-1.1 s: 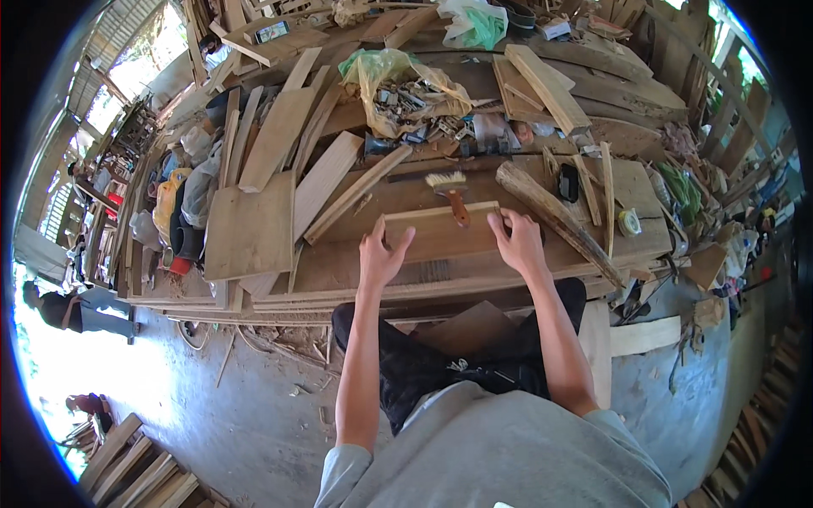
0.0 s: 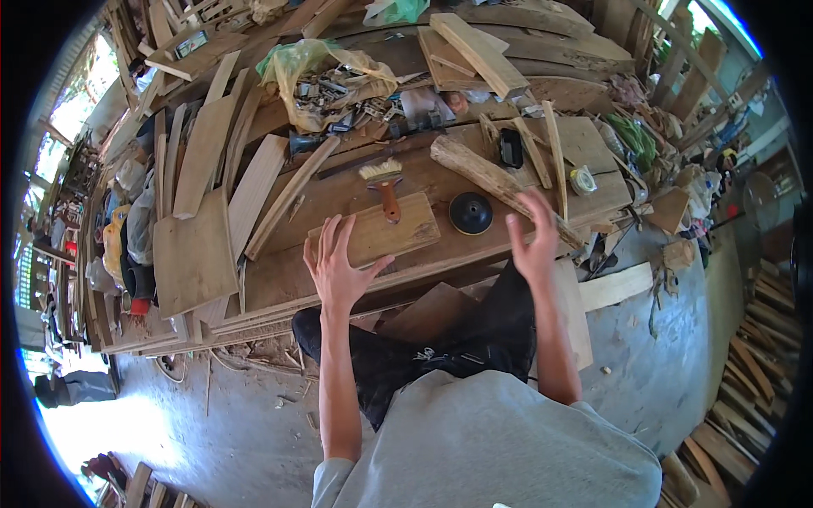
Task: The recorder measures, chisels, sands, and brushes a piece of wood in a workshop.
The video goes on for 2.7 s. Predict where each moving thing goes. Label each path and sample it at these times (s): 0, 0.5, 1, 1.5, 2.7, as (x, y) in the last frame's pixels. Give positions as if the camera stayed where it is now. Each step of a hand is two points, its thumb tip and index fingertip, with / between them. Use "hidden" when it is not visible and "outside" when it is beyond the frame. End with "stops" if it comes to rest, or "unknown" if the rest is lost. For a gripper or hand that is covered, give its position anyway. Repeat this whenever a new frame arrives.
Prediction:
paintbrush with reddish-brown handle: (385, 188) (418, 179) stops
yellow and silver tape measure: (582, 180) (582, 180) (582, 180) (582, 180) (438, 229)
left hand: (388, 255)/(352, 216) (429, 236)/(409, 194) (403, 252)/(381, 202) (398, 252)/(380, 203) (412, 222)/(412, 233)
right hand: (512, 217)/(522, 197) (535, 223)/(546, 203) (538, 218)/(547, 201) (536, 220)/(546, 203) (431, 223)/(436, 213)

